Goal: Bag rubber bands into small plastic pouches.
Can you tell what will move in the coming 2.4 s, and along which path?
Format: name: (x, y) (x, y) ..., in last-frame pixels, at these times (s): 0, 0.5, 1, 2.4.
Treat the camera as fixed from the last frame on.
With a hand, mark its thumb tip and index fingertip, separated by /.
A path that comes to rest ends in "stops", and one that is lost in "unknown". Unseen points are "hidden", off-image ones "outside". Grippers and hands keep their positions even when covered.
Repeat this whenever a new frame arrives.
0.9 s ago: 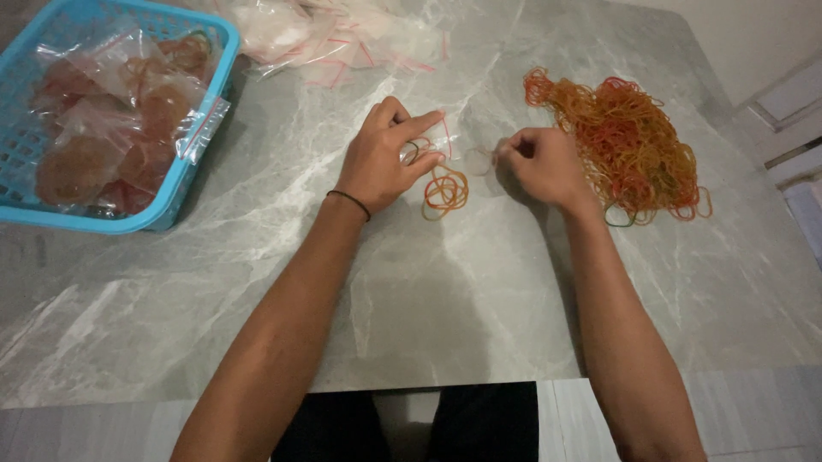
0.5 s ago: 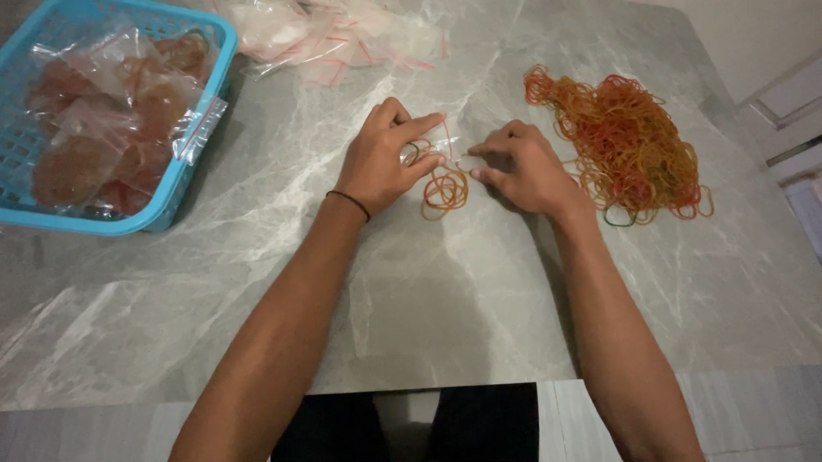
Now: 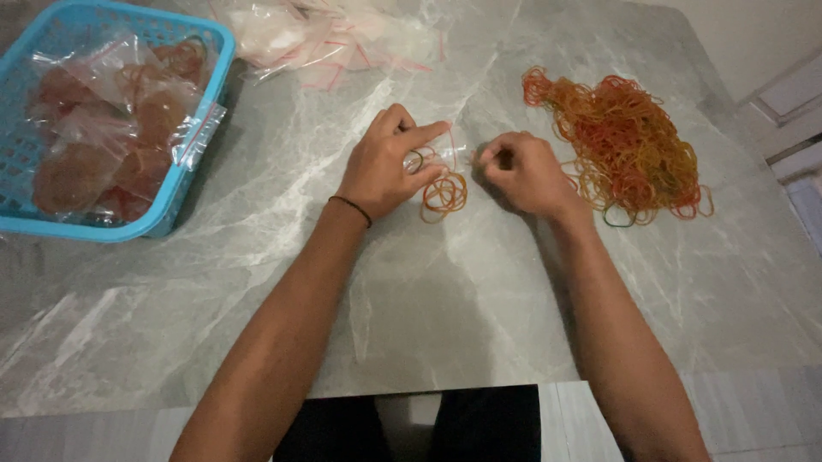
small clear zip pouch: (434, 151) (448, 161) (465, 178) (462, 172)
left hand: (441, 170)/(448, 125) (450, 170)/(465, 130) (478, 183)/(487, 150) (476, 181)/(481, 142)
right hand: (482, 161)/(483, 158) (457, 165)/(461, 155) (457, 183)/(466, 137) (476, 176)/(475, 171)

